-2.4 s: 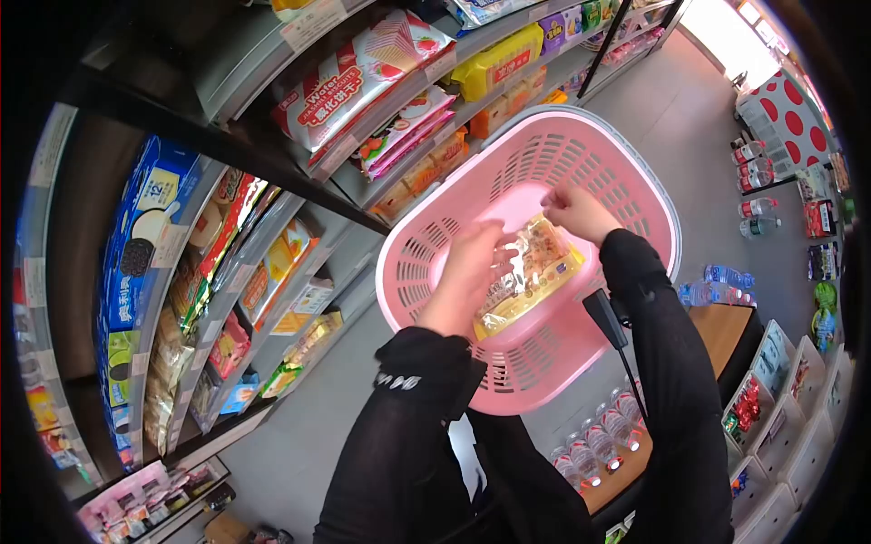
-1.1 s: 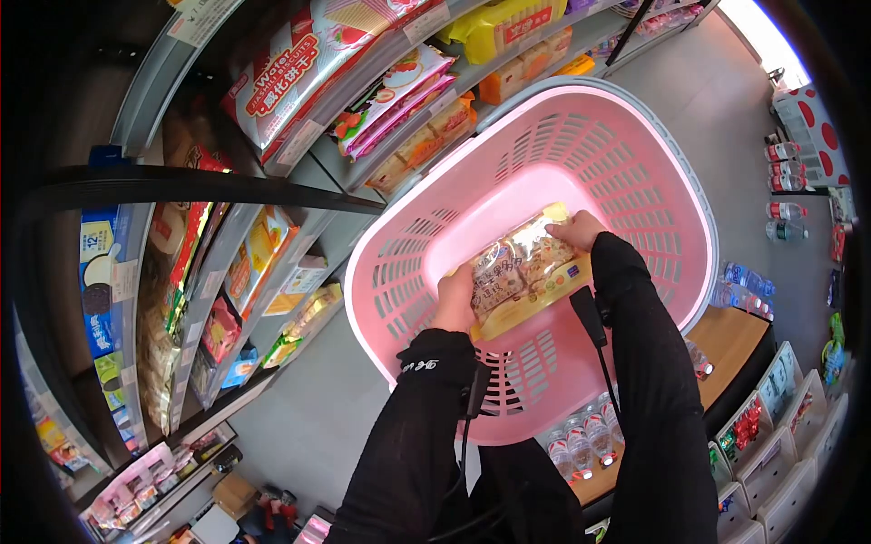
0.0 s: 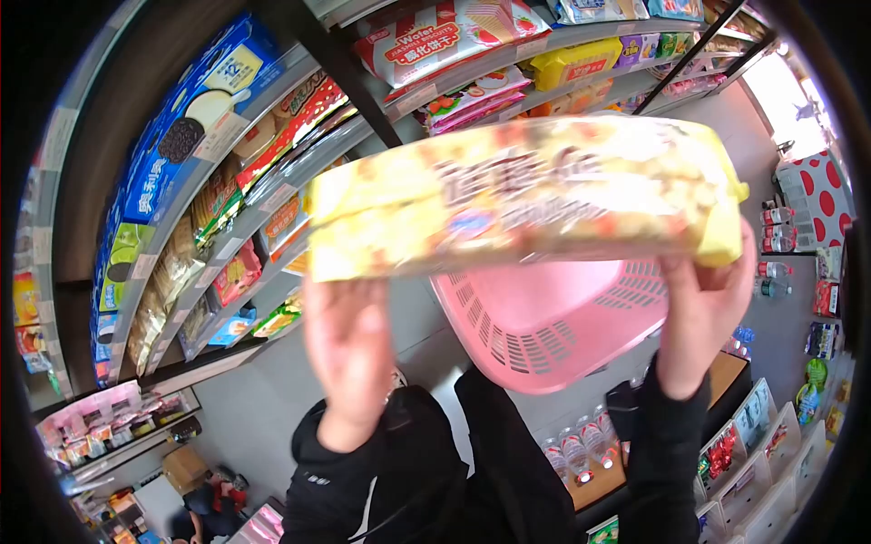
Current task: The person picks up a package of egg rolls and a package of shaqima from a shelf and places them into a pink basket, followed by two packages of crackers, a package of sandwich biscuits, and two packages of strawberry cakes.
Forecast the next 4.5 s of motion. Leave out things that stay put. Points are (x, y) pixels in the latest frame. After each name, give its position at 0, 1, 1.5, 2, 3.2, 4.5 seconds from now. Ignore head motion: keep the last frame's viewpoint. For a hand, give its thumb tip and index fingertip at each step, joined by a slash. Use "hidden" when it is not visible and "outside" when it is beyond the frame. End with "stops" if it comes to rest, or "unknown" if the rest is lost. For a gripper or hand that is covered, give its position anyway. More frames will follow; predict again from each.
yellow shaqima package: (524, 194) (377, 303) (378, 255) (376, 245) stops
pink plastic basket: (547, 292) (547, 292) (547, 292) (547, 292) (547, 292) (552, 264)
left hand: (375, 311)/(334, 232) (337, 324)/(340, 318) (350, 278)/(347, 272) (349, 265)/(342, 258) (366, 301)/(369, 295) (430, 351)/(433, 339)
right hand: (661, 242)/(706, 203) (405, 299)/(418, 287) (405, 252)/(412, 233) (399, 233)/(405, 219) (390, 302)/(394, 288) (576, 389)/(568, 366)

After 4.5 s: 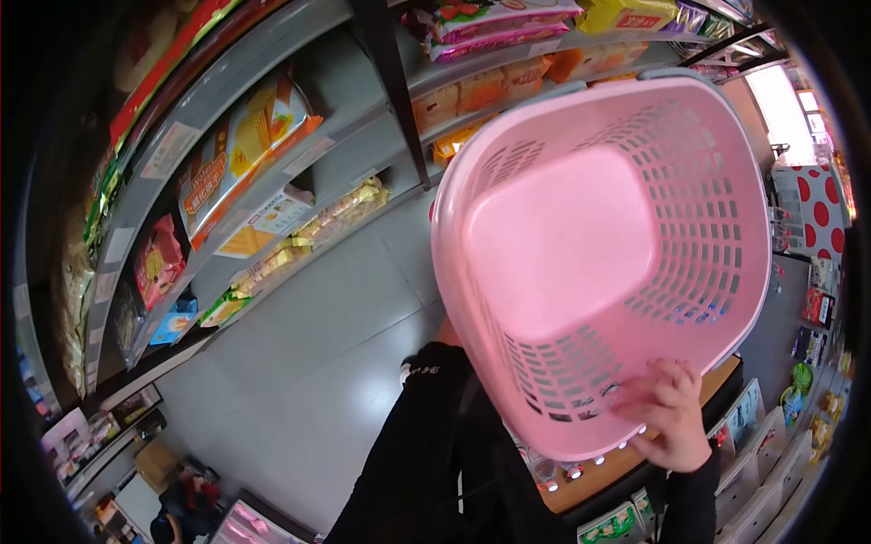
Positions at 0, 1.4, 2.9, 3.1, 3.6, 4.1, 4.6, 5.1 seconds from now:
pink plastic basket: (592, 258) (315, 408) (297, 467) stops
left hand: (414, 362)/(417, 344) (268, 490)/(276, 472) unknown
right hand: (630, 440)/(627, 414) (398, 535)/(382, 516) unknown

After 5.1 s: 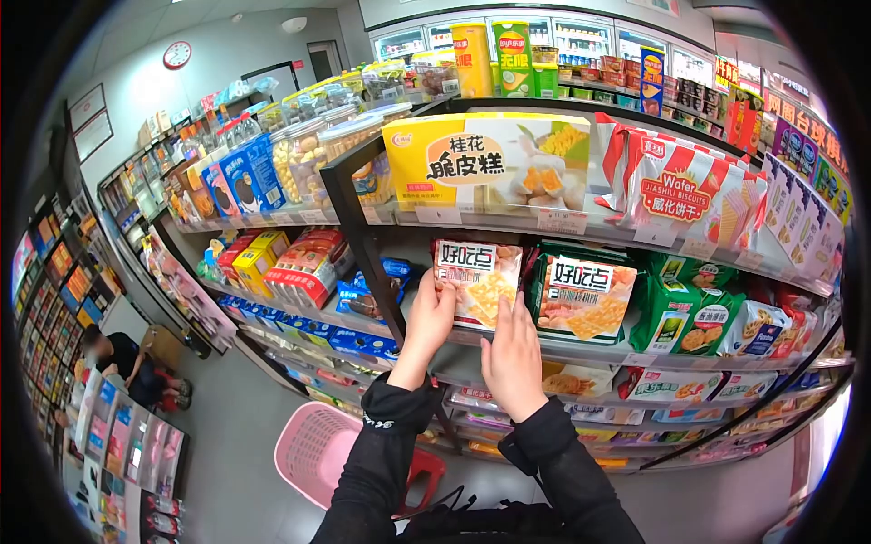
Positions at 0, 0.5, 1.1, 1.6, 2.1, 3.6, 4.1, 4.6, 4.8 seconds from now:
red and white cracker package: (478, 283) (467, 301) (412, 440) (370, 487) (375, 520) (281, 476) (340, 464) (367, 465) (377, 463)
left hand: (454, 289)/(445, 275) (445, 335)/(428, 305) (385, 463)/(389, 441) (342, 491)/(353, 481) (349, 516)/(361, 511) (271, 471)/(283, 470) (325, 461)/(333, 458) (351, 467)/(358, 463) (359, 468)/(368, 460)
right hand: (492, 342)/(512, 301) (500, 362)/(508, 322) (449, 475)/(448, 448) (392, 516)/(407, 495) outside/(405, 536) (282, 505)/(295, 492) (345, 479)/(360, 475) (364, 482)/(372, 482) (369, 478)/(384, 480)

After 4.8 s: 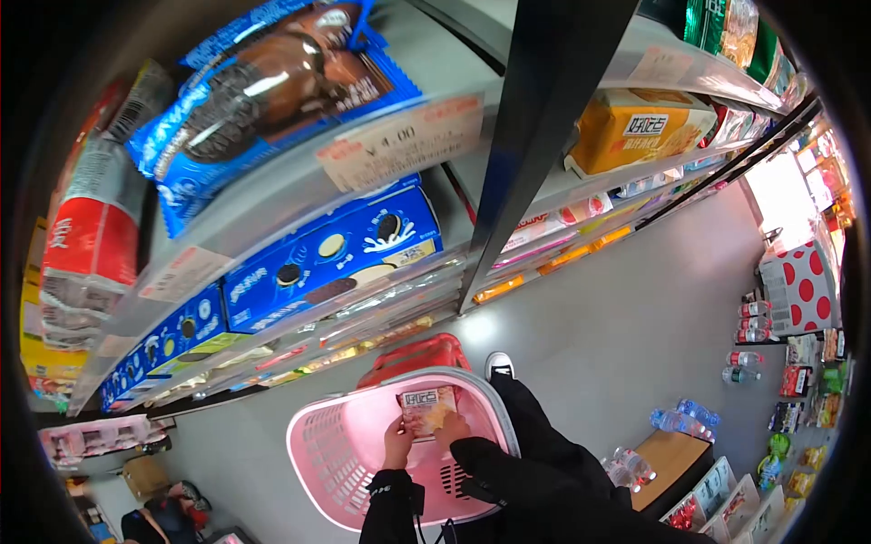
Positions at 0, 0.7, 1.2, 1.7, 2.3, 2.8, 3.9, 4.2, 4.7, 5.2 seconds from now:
red and white cracker package: outside outside outside outside outside hidden (628, 443) (454, 532) (410, 524) (417, 463)
left hand: (413, 433)/(409, 414) (405, 475)/(402, 459) (399, 524)/(398, 504) (623, 494)/(628, 424) outside unknown
right hand: (433, 432)/(446, 418) (430, 482)/(433, 473) outside/(513, 536) unknown

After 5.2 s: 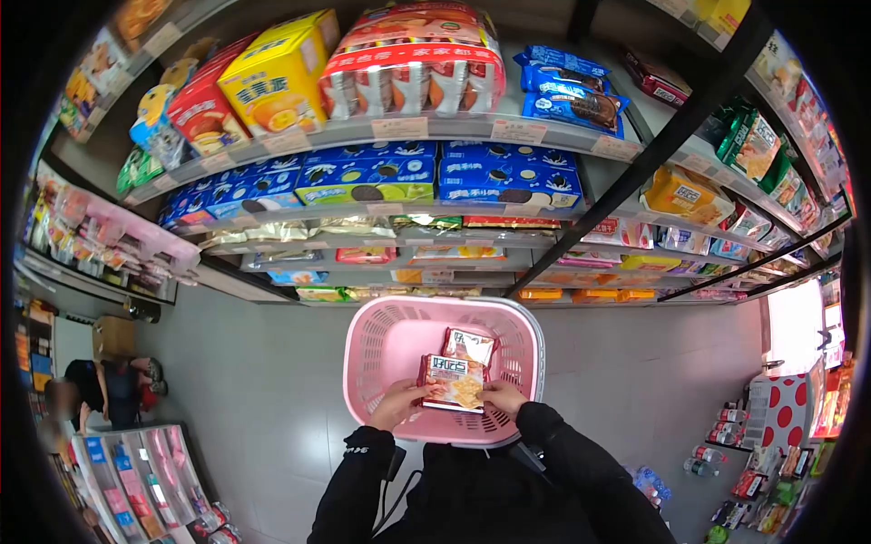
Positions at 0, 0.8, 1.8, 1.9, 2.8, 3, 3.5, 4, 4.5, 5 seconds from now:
red and white cracker package: (453, 382) (468, 348) stops
red and white cracker package: (657, 79) (657, 79) (657, 79) (657, 79) (663, 70) (683, 72) (685, 83) (722, 114) (654, 315) (501, 417)
left hand: (431, 388)/(436, 385) (450, 358)/(447, 345) (509, 383)/(512, 357) (572, 345)/(574, 316) (740, 160)/(719, 140) (712, 94)/(693, 99) (674, 81)/(675, 84) (734, 131)/(721, 118) (640, 348)/(635, 325) (469, 445)/(467, 423)
right hand: (477, 394)/(478, 398) (477, 361)/(482, 358) (705, 260)/(698, 242) (720, 173)/(715, 160) (676, 68)/(670, 67) (701, 65)/(699, 61) (723, 121)/(720, 111) (774, 202)/(768, 187) (684, 339)/(662, 323) (532, 427)/(518, 421)

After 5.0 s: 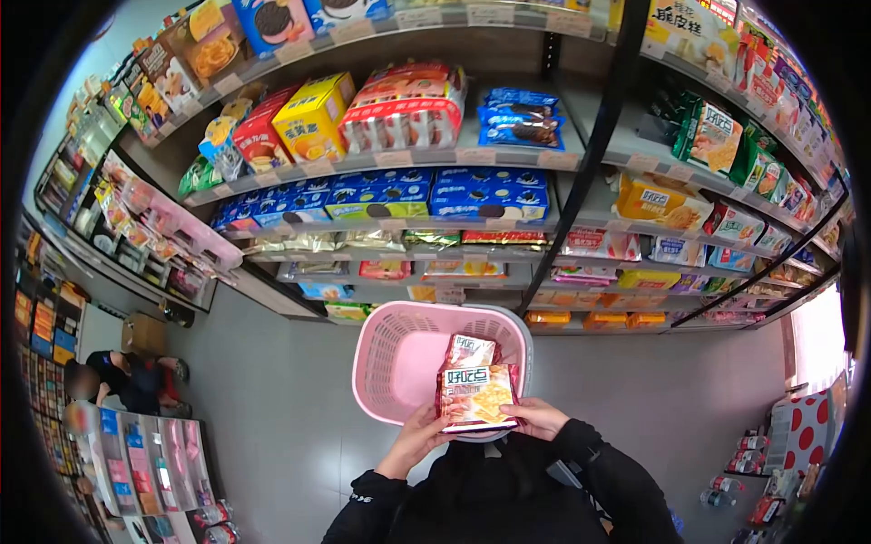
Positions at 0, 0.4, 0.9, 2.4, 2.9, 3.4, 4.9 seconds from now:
red and white cracker package: (478, 398) (440, 395) (459, 359) (473, 350) stops
green and white cracker package: (712, 140) (712, 140) (712, 140) (712, 140) (712, 140) (711, 140) (506, 384)
left hand: (446, 418)/(449, 403) (414, 409)/(417, 400) (439, 376)/(442, 370) (439, 399)/(446, 381) unknown
right hand: (505, 408)/(496, 406) (468, 404)/(478, 391) (481, 376)/(483, 362) (485, 396)/(479, 383) unknown

